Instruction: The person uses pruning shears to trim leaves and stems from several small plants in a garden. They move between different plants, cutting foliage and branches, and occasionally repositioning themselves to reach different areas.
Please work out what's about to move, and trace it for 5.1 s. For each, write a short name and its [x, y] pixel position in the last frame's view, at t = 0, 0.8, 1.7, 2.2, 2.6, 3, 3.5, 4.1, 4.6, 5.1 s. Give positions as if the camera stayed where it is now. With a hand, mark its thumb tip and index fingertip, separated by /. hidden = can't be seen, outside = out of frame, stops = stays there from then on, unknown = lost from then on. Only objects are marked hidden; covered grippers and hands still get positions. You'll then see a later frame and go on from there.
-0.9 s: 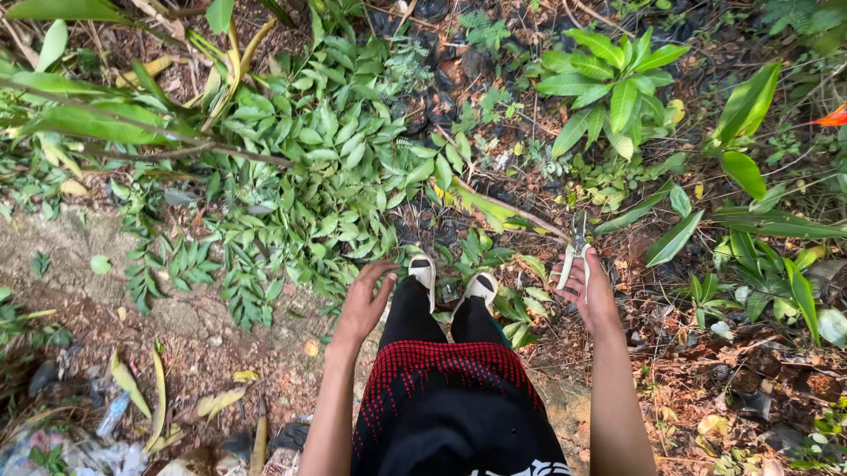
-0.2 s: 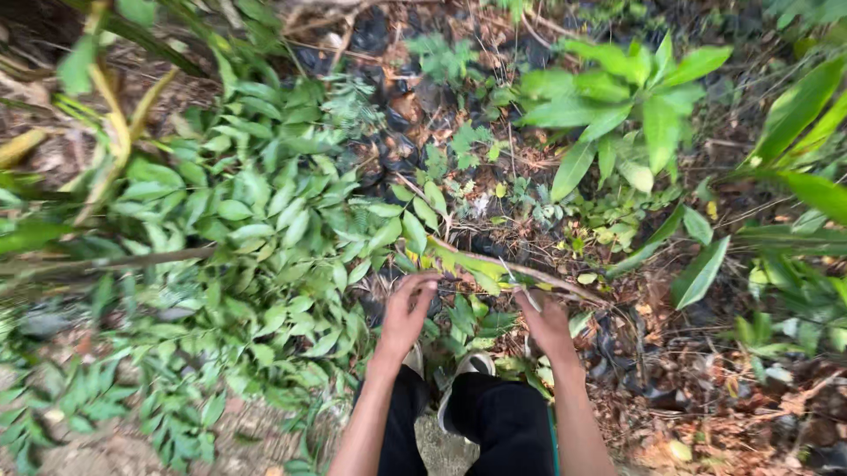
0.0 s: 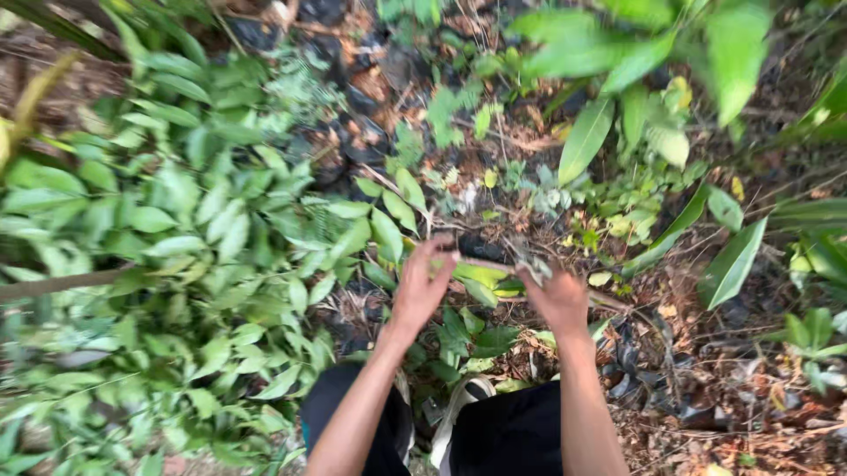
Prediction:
pruning shears with white handles: [532, 267] [492, 223] [496, 234] [544, 225] [550, 210] [440, 252] [437, 173] [468, 147] [465, 155] [456, 139]
left hand: [454, 258]/[452, 237] [441, 224]/[444, 215] [437, 221]/[438, 216] [443, 216]/[443, 207] [430, 203]/[436, 192] [416, 184]/[418, 167] [385, 167]/[386, 155] [390, 165]/[389, 152] [384, 163]/[384, 153] [379, 166]/[381, 155]
right hand: [522, 266]/[540, 264] [488, 237]/[518, 221] [506, 238]/[514, 259] [536, 231]/[566, 233] [547, 223]/[553, 215] [447, 256]/[446, 264] [443, 185]/[448, 191] [459, 153]/[482, 154] [456, 161]/[479, 166] [462, 134]/[458, 162]

